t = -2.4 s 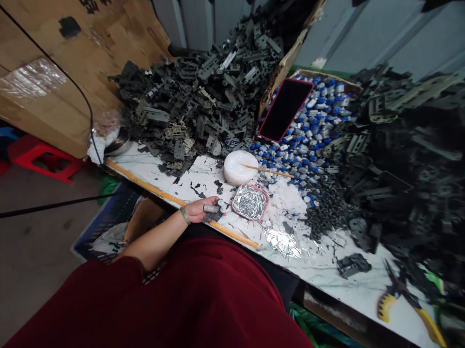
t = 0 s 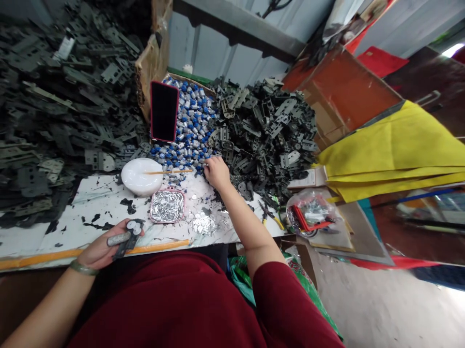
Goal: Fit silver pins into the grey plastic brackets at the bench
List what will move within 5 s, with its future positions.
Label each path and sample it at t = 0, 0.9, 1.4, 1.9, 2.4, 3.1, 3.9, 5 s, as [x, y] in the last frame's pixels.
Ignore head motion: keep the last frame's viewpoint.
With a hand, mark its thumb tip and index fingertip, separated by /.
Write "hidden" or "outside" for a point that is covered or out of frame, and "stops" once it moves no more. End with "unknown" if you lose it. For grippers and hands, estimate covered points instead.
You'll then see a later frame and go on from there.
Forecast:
grey plastic bracket: [128, 239] [160, 224] [152, 224] [137, 227] [132, 214] [146, 235] [163, 235] [167, 228]
dark grey plastic bracket cover: [246, 212] [246, 212] [246, 212] [246, 212] [246, 212] [246, 212] [248, 207] [169, 223]
small blue and silver motor: hidden hidden [160, 219] [147, 224] [141, 210] [156, 231] [171, 233] hidden
left hand: [136, 235]/[136, 224] [163, 221]/[152, 215] [157, 221]/[146, 215] [144, 217]/[140, 214] [134, 206]/[128, 203] [151, 227]/[144, 218] [169, 227]/[166, 222] [172, 229]/[165, 218]
right hand: [206, 166]/[203, 166] [167, 216]/[166, 215] [163, 221]/[158, 224] [176, 163]/[175, 165] [192, 164]/[188, 168] [175, 178]/[177, 180] [246, 210]/[244, 213] [173, 230]/[179, 229]

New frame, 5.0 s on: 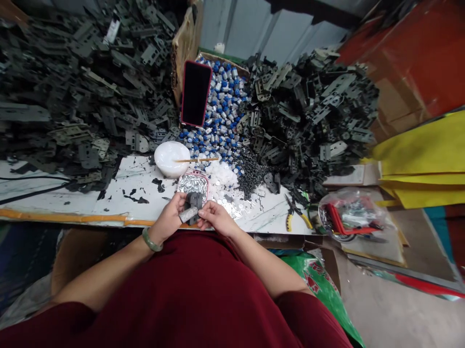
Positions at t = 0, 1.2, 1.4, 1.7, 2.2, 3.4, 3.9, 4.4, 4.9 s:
grey plastic bracket: [193, 210] [195, 218] [196, 218] [192, 213] [195, 216] [192, 216] [198, 226] [197, 227] [198, 230]
dark grey plastic bracket cover: [195, 205] [195, 216] [196, 216] [193, 211] [195, 214] [192, 215] [198, 225] [197, 226] [198, 229]
left hand: [198, 211]/[192, 200] [202, 222]/[199, 214] [205, 219]/[200, 213] [201, 211]/[200, 207] [201, 221]/[201, 212] [198, 204]/[203, 209] [197, 225]/[193, 224] [199, 229]/[199, 224] [198, 233]/[199, 227]
right hand: [199, 212]/[203, 213] [242, 199]/[240, 200] [235, 197]/[232, 198] [205, 206]/[200, 204] [201, 207]/[202, 209] [204, 210]/[200, 208] [201, 216]/[204, 219] [204, 229]/[205, 223] [207, 226]/[203, 224]

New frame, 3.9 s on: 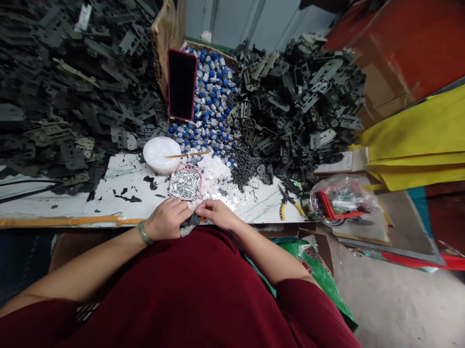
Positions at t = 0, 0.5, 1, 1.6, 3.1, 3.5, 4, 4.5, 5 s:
grey plastic bracket: [192, 220] [190, 222] [191, 224] [189, 224] [189, 224] [183, 213] [174, 205] [175, 216] [172, 224]
dark grey plastic bracket cover: [193, 219] [191, 221] [192, 223] [190, 223] [189, 223] [184, 212] [175, 204] [175, 215] [173, 223]
left hand: [191, 219]/[188, 219] [193, 224]/[193, 219] [191, 227]/[192, 221] [190, 223]/[190, 218] [190, 226]/[189, 223] [181, 224]/[183, 207] [175, 193]/[178, 196] [180, 204]/[180, 203] [180, 214]/[178, 221]
right hand: [194, 211]/[198, 213] [196, 223]/[198, 217] [199, 219]/[197, 218] [192, 219]/[196, 217] [185, 238]/[193, 219] [177, 227]/[188, 219] [179, 203]/[185, 209] [169, 232]/[170, 210] [175, 232]/[169, 216]

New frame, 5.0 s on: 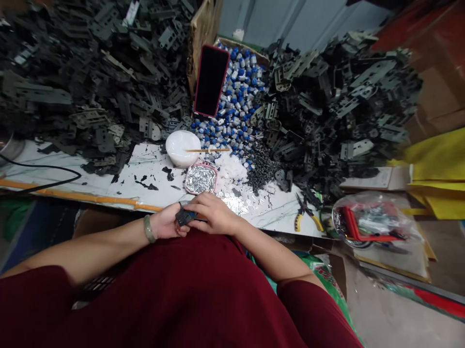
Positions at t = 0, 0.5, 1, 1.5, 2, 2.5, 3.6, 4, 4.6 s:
grey plastic bracket: hidden hidden hidden hidden hidden [130, 166] [188, 200] stops
left hand: [193, 208]/[191, 214] [194, 205]/[190, 209] [191, 202]/[187, 200] [140, 153]/[136, 147] [140, 150]/[130, 130] [139, 173]/[134, 165] [195, 196]/[188, 195] stops
right hand: [187, 223]/[183, 208] [187, 218]/[186, 210] [177, 220]/[177, 205] [200, 187]/[201, 182] [200, 184]/[201, 185] [204, 179]/[204, 181] [195, 186]/[196, 191] [195, 186]/[197, 192] [199, 188]/[194, 189]

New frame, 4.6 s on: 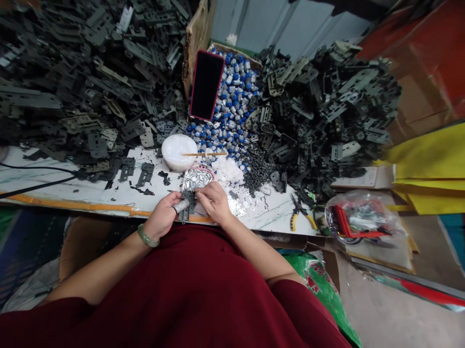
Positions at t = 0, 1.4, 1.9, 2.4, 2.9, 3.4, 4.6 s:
grey plastic bracket: [187, 205] [196, 205] [201, 210] [200, 211] [201, 211] [199, 212] [193, 201]
left hand: [194, 203]/[186, 201] [204, 204]/[199, 199] [209, 209]/[203, 204] [209, 208]/[201, 206] [210, 209]/[203, 205] [205, 212]/[199, 205] [199, 202]/[187, 194]
right hand: [197, 192]/[192, 193] [233, 189]/[231, 191] [220, 196]/[219, 198] [227, 190]/[225, 192] [232, 188]/[230, 190] [205, 200]/[204, 203] [199, 200]/[196, 193]

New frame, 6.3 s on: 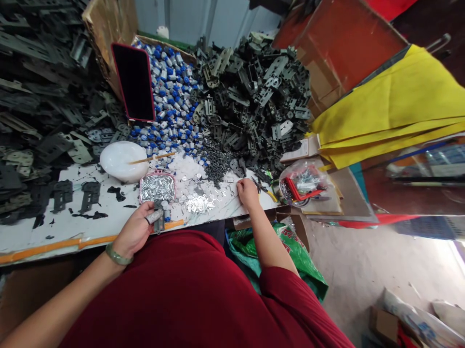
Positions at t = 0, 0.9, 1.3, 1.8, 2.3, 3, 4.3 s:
thin wooden stick: [151, 158] [151, 158] [151, 158] [151, 158] [151, 158] [137, 136] [149, 160]
grey plastic bracket: [158, 217] [159, 218] [159, 219] [161, 218] [158, 218] [123, 211] [136, 214]
small blue and silver motor: [167, 215] [167, 216] [167, 216] [171, 216] [167, 218] [135, 208] [147, 210]
left hand: [166, 214]/[159, 208] [166, 214]/[161, 209] [166, 213]/[161, 209] [171, 216]/[164, 208] [164, 215]/[162, 206] [134, 206]/[126, 198] [142, 206]/[139, 200]
right hand: [239, 183]/[237, 184] [239, 183]/[237, 184] [237, 184]/[235, 185] [189, 190]/[188, 190] [162, 206]/[163, 207] [137, 127]/[144, 136] [216, 151]/[221, 149]

